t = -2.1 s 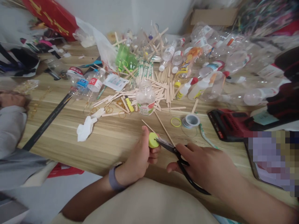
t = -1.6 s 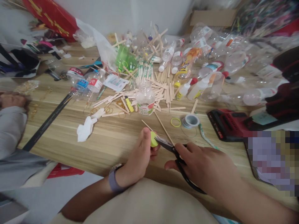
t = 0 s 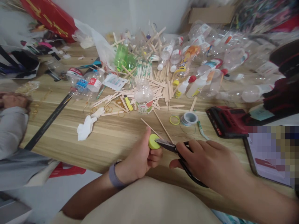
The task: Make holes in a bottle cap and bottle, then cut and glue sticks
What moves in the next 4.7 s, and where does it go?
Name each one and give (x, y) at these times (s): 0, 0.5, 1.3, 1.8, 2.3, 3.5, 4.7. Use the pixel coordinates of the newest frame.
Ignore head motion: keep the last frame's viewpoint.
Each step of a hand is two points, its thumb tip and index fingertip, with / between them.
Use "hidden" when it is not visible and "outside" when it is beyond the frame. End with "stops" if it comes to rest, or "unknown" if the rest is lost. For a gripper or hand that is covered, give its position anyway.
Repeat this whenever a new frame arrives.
yellow-green bottle cap: (155, 142) (156, 145) (157, 146) (159, 152) (161, 153) (161, 144) (161, 142)
black-handled scissors: (180, 154) (182, 155) (186, 155) (187, 158) (190, 159) (196, 165) (193, 165)
left hand: (150, 128)/(153, 147) (154, 132)/(150, 152) (155, 133)/(151, 154) (160, 138)/(151, 158) (162, 138)/(162, 159) (167, 156)/(165, 133) (167, 153)/(165, 131)
right hand: (172, 157)/(184, 150) (175, 158)/(186, 154) (177, 164)/(186, 151) (181, 161)/(188, 152) (179, 162)/(189, 155) (184, 176)/(192, 161) (175, 168)/(187, 170)

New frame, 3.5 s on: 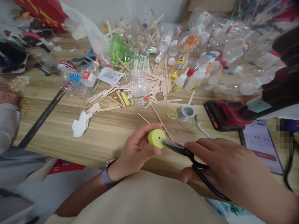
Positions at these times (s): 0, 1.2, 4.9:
yellow-green bottle cap: (157, 138) (157, 137) (129, 123)
black-handled scissors: (192, 158) (190, 158) (175, 130)
clear plastic bottle with green and red fruit label: (141, 91) (141, 91) (142, 149)
left hand: (164, 150)/(162, 127) (164, 147)/(162, 125) (128, 130)/(153, 126)
right hand: (181, 168)/(189, 154) (172, 161)/(184, 162) (175, 135)/(175, 120)

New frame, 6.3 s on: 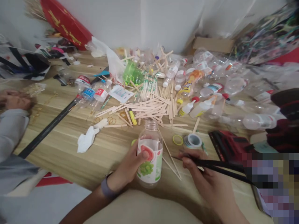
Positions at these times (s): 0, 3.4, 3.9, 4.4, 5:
black-handled scissors: (206, 164) (189, 185) (182, 194) (180, 191) (179, 189)
clear plastic bottle with green and red fruit label: (150, 156) (146, 170) (147, 169) (146, 167) (148, 172)
left hand: (147, 150)/(153, 140) (146, 156)/(150, 148) (148, 161)/(148, 146) (153, 169)/(145, 144) (156, 167)/(148, 147)
right hand: (184, 156)/(180, 157) (171, 177)/(164, 172) (181, 181)/(165, 173) unknown

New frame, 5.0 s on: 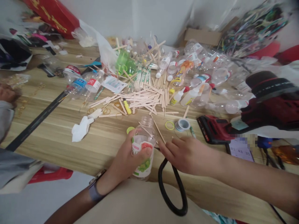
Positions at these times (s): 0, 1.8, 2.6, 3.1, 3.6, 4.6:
black-handled scissors: (171, 162) (165, 153) (168, 153) (165, 150) (168, 148) (190, 151)
clear plastic bottle with green and red fruit label: (143, 151) (141, 146) (142, 150) (140, 146) (142, 143) (137, 127)
left hand: (150, 145)/(143, 131) (147, 138)/(139, 125) (146, 137)/(141, 128) (144, 131)/(142, 126) (145, 131)/(144, 122) (131, 113)/(135, 109)
right hand: (165, 150)/(159, 151) (159, 143)/(158, 147) (162, 143)/(161, 147) (160, 138)/(156, 141) (159, 138)/(156, 141) (184, 143)/(179, 147)

